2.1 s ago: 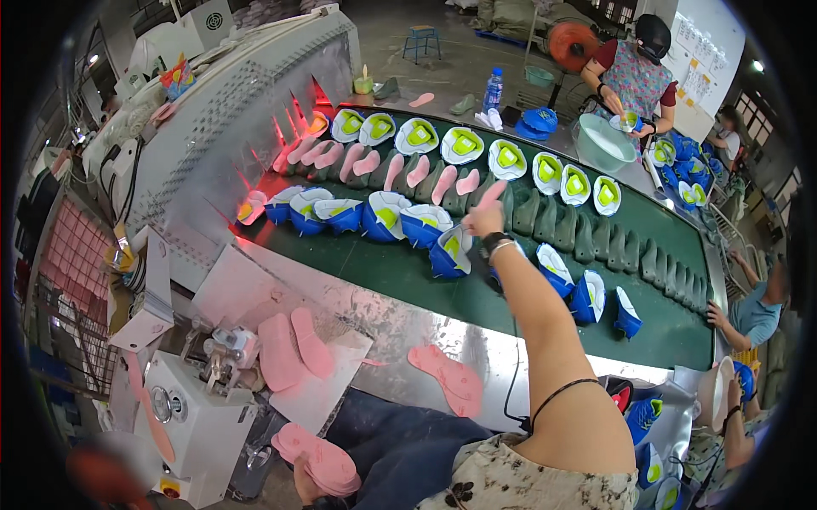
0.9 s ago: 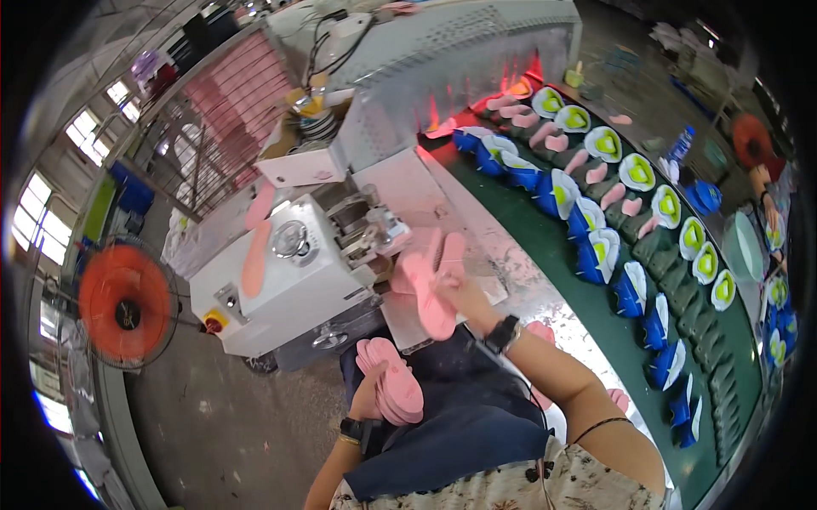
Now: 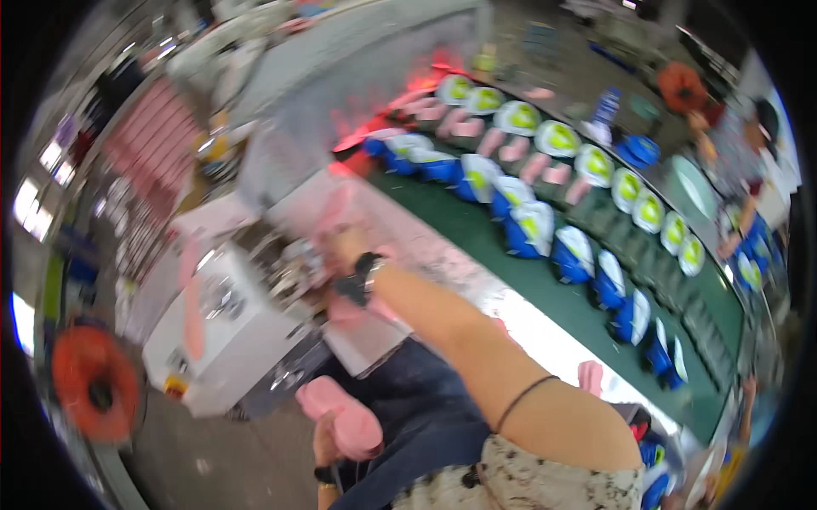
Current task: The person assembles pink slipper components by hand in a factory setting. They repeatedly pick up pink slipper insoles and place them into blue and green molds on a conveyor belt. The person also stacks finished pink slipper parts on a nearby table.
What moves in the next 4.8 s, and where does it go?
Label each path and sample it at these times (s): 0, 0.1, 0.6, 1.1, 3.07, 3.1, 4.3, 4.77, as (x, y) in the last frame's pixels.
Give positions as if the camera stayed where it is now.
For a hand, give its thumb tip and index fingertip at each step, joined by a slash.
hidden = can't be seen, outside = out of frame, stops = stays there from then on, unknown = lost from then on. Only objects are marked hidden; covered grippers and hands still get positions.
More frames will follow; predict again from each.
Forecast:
stack of pink insoles: (341, 416) (343, 410) (363, 396) (362, 387) (360, 401) (361, 398) (343, 419) (360, 408)
pink insole: (334, 219) (362, 193) (597, 208) (583, 194) stops
pink insole: hidden hidden hidden hidden hidden hidden (358, 210) (630, 234)
left hand: (332, 418)/(341, 410) (334, 405)/(349, 401) (353, 387)/(365, 379) (351, 377)/(359, 372) (353, 409)/(357, 395) (356, 410)/(359, 395) (328, 422)/(333, 415) (348, 402)/(360, 393)
right hand: (322, 244)/(326, 237) (359, 214)/(362, 212) (593, 220)/(594, 220) (374, 374)/(381, 373) (448, 282)/(445, 281) (422, 316)/(420, 315) (341, 244)/(344, 231) (610, 243)/(618, 240)

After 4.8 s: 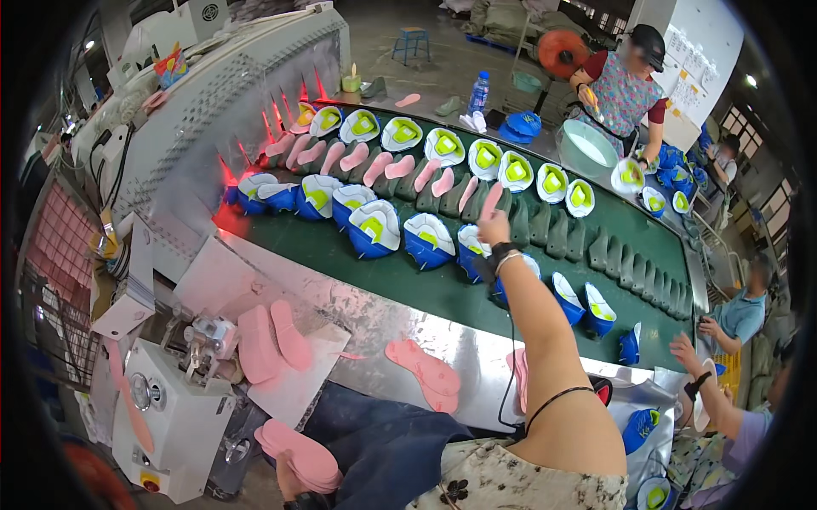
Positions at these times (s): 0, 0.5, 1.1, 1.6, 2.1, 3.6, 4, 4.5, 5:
stack of pink insoles: (299, 455) (321, 449) (321, 474) (329, 476) stops
pink insole: (492, 203) (465, 203) stops
left hand: (285, 453)/(294, 442) (333, 439)/(314, 418) (257, 440)/(258, 430) (240, 441)/(238, 430) (248, 432)/(246, 424) (260, 451)/(255, 446) (252, 441)/(247, 440) (262, 444)/(263, 441) (266, 442)/(263, 443)
right hand: (476, 219)/(484, 212) (270, 431)/(248, 377) (278, 452)/(245, 410) (282, 453)/(252, 414) (283, 460)/(249, 422) (282, 462)/(263, 435) (285, 461)/(269, 439) (283, 456)/(270, 436) (282, 462)/(272, 442)

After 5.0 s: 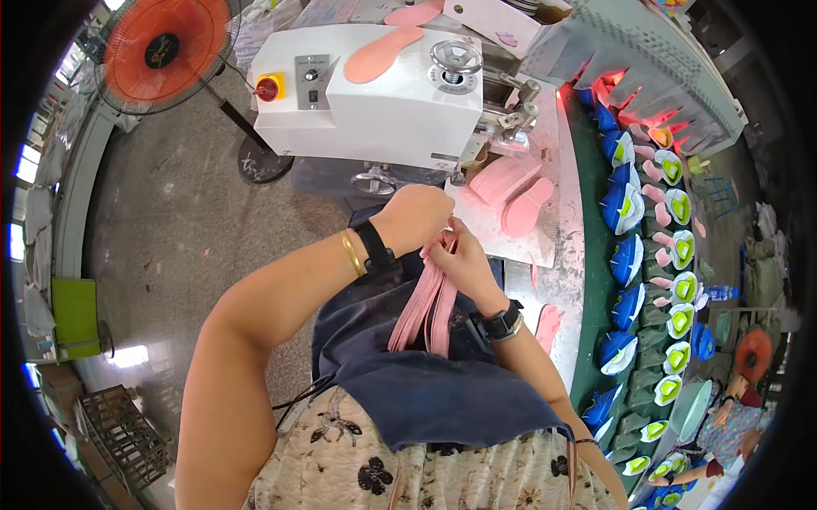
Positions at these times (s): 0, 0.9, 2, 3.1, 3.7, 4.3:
left hand: (445, 219)/(436, 215) (342, 227)/(334, 242) (314, 235)/(323, 228) (237, 197)/(244, 196) (251, 156)/(249, 128) (412, 296)/(424, 280)

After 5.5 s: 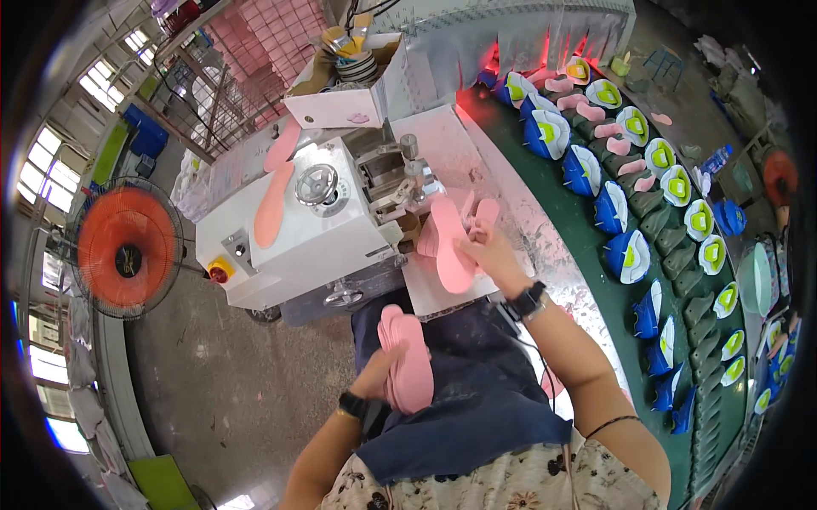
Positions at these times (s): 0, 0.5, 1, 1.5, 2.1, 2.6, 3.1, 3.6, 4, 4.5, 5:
stack of pink insoles: (406, 358) (397, 368) (380, 356) (376, 347) (422, 329) (408, 367) (391, 365) (396, 357) (406, 353) (401, 368) (401, 375)
pink insole: (452, 245) (451, 200) (529, 148) (673, 220) (667, 213) stops
pink insole: hidden hidden hidden hidden hidden (449, 207) (441, 168) (644, 206) (654, 197) stops
pink insole: hidden hidden hidden hidden hidden hidden hidden hidden hidden (462, 255) (460, 221)
left hand: (405, 344)/(420, 346) (392, 360)/(413, 360) (373, 344)/(392, 343) (363, 336)/(384, 351) (426, 316)/(428, 307) (407, 367)/(422, 358) (385, 361)/(404, 355) (392, 350)/(408, 344) (399, 347)/(407, 338) (401, 358)/(419, 352) (398, 369)/(410, 365)
right hand: (456, 243)/(461, 228) (472, 183)/(482, 172) (523, 156)/(519, 159) (654, 224)/(665, 225) (443, 325)/(449, 316) (450, 197)/(463, 181) (446, 178)/(444, 186) (623, 212)/(632, 210) (541, 217)/(539, 211) (468, 249)/(475, 233) (485, 213)/(494, 196)

